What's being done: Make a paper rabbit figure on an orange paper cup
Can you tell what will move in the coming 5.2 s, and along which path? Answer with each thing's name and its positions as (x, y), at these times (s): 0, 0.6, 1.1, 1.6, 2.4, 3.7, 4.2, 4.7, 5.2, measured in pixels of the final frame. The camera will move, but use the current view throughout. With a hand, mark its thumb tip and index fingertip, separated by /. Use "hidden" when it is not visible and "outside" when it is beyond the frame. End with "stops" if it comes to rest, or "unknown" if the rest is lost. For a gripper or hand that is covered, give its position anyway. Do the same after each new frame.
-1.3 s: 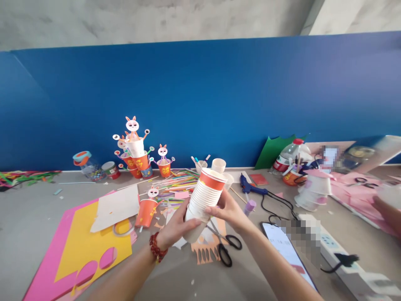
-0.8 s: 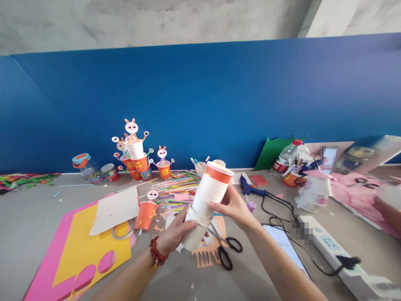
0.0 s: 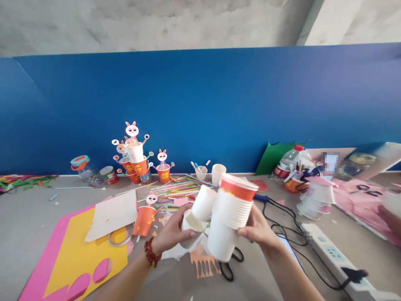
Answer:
stack of paper cups with orange band: (230, 217) (214, 207) (198, 173) (219, 162) (218, 166) stops
plain white paper cup: (204, 202) (200, 192) (215, 211) (222, 232) (195, 258) hidden hidden hidden (164, 288)
left hand: (195, 233)/(197, 207) (208, 236)/(199, 207) (203, 185)/(195, 169) (224, 168)/(217, 158) (197, 285)/(197, 240) unknown
right hand: (241, 228)/(226, 193) (210, 226)/(217, 195) (222, 220)/(222, 219) (232, 241)/(231, 243) (207, 271)/(203, 269) (219, 250)/(217, 252) (218, 248)/(216, 250) (219, 248)/(216, 250) (222, 248)/(220, 251)

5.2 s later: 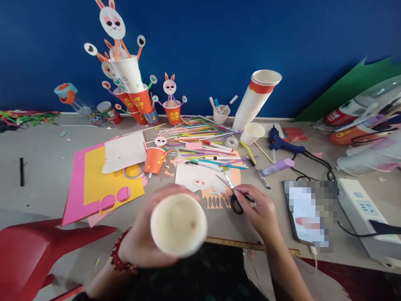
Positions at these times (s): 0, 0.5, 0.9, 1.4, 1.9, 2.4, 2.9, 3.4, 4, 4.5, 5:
plain white paper cup: (179, 225) (148, 187) (158, 190) stops
small paper scraps: (169, 168) (169, 168) (169, 168) (169, 168) (169, 168) (169, 168) (169, 168) (156, 187) (160, 192) stops
left hand: (187, 248)/(181, 198) (159, 192)/(142, 172) (161, 195)/(152, 175) (153, 162)/(145, 147) (164, 157)/(163, 161) (165, 155)/(166, 158) (165, 148)/(168, 149) (155, 183)/(156, 187) (163, 155)/(165, 158) (167, 157)/(168, 161) (168, 156)/(167, 158)
right hand: (238, 193)/(235, 194) (236, 194)/(231, 194) (213, 180)/(208, 179) (175, 161)/(172, 163) (175, 162)/(172, 161) (175, 161)/(173, 161) (169, 152)/(171, 151) (179, 162)/(175, 161) (176, 163)/(173, 164) (171, 170)/(168, 172) (172, 170)/(170, 173)

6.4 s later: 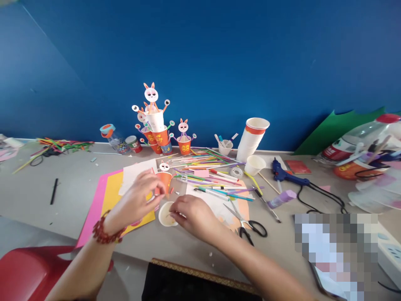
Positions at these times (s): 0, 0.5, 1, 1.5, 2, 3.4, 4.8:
plain white paper cup: (167, 215) (167, 215) (167, 215) (167, 215) (167, 215) (168, 213) (179, 232)
small paper scraps: (173, 215) (173, 215) (173, 215) (173, 215) (173, 215) (170, 214) (180, 233)
left hand: (165, 191)/(166, 194) (172, 183)/(173, 188) (173, 183)/(173, 185) (173, 201)/(172, 203) (176, 174)/(179, 170) (173, 221)/(168, 196) (181, 238)/(178, 212)
right hand: (177, 211)/(176, 213) (174, 193)/(175, 186) (179, 193)/(179, 191) (189, 181)/(187, 181) (185, 169)/(184, 169) (192, 198)/(190, 202) (211, 243)/(211, 248)

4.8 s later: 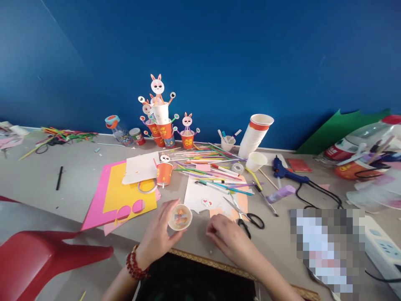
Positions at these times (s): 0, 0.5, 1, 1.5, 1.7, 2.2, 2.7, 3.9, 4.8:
plain white paper cup: (179, 218) (175, 213) (172, 211) (176, 211) (177, 213) (175, 212) (173, 204) (159, 163) (144, 144)
small paper scraps: (180, 219) (178, 215) (174, 212) (178, 213) (179, 214) (179, 214) hidden hidden hidden
left hand: (181, 225)/(179, 200) (180, 220)/(176, 197) (175, 217)/(171, 196) (178, 218)/(177, 197) (178, 220)/(177, 199) (179, 220)/(176, 198) (178, 210)/(170, 188) (162, 165)/(161, 151) (149, 143)/(144, 137)
right hand: (210, 230)/(209, 235) (209, 222)/(209, 226) (217, 219)/(213, 220) (200, 188)/(198, 189) (184, 162)/(183, 158) (180, 162)/(180, 158) (176, 201)/(176, 204) (221, 228)/(219, 231) (223, 226)/(221, 230)

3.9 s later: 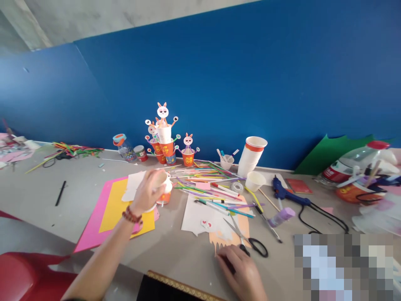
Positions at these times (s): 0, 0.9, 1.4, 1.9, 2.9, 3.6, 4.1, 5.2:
plain white paper cup: (160, 181) (147, 162) (139, 161) stops
white cup with paper rabbit: (165, 134) (165, 134) (165, 134) (165, 134) (167, 213) (201, 201) (203, 203) (202, 205)
left hand: (163, 183)/(163, 170) (152, 160)/(148, 155) (160, 163)/(159, 158) (160, 162)/(155, 153) (167, 149)/(156, 136) (169, 153)/(158, 142) (171, 153)/(162, 141) (170, 153)/(162, 143)

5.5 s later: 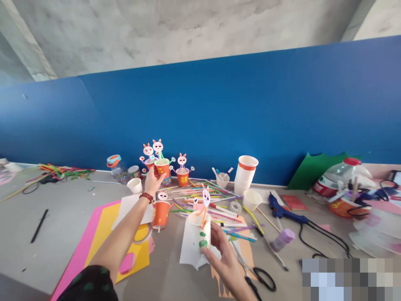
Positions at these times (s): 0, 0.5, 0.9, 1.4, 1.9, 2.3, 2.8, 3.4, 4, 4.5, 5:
white cup with paper rabbit: (200, 231) (200, 231) (201, 227) (194, 226) (153, 154) (158, 155) stops
left hand: (165, 173)/(158, 164) (167, 174)/(158, 165) (179, 213)/(181, 197) (193, 233)/(188, 207) (161, 151)/(147, 146) (166, 158)/(152, 151) (168, 158)/(153, 150) (166, 162)/(153, 154) (168, 163)/(153, 155) (168, 170)/(153, 161) (157, 205)/(157, 200)
right hand: (205, 246)/(208, 221) (206, 247)/(209, 222) (205, 243)/(208, 220) (200, 245)/(201, 219) (204, 242)/(204, 224) (203, 243)/(202, 226) (201, 246)/(197, 231) (201, 246)/(197, 232) (200, 247)/(197, 234) (201, 248)/(197, 233) (206, 242)/(202, 234)

